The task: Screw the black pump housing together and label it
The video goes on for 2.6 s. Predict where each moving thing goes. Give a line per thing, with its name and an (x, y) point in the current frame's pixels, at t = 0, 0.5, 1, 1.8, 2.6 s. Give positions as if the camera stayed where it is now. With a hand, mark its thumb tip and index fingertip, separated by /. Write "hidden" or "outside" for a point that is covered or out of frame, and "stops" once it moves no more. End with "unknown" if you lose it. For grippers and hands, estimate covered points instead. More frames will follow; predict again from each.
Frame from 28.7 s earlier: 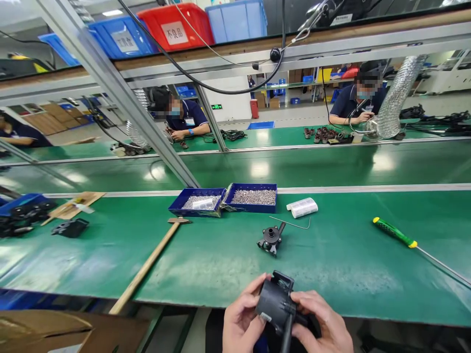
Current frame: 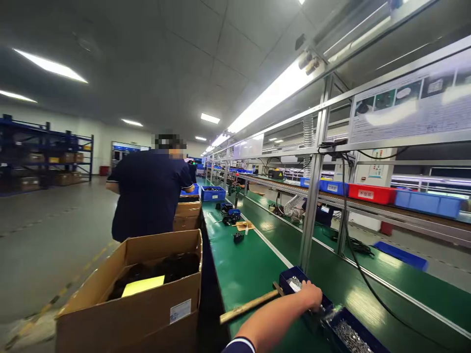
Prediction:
left hand: (315, 313)/(316, 301) (317, 312)/(315, 305) outside outside outside

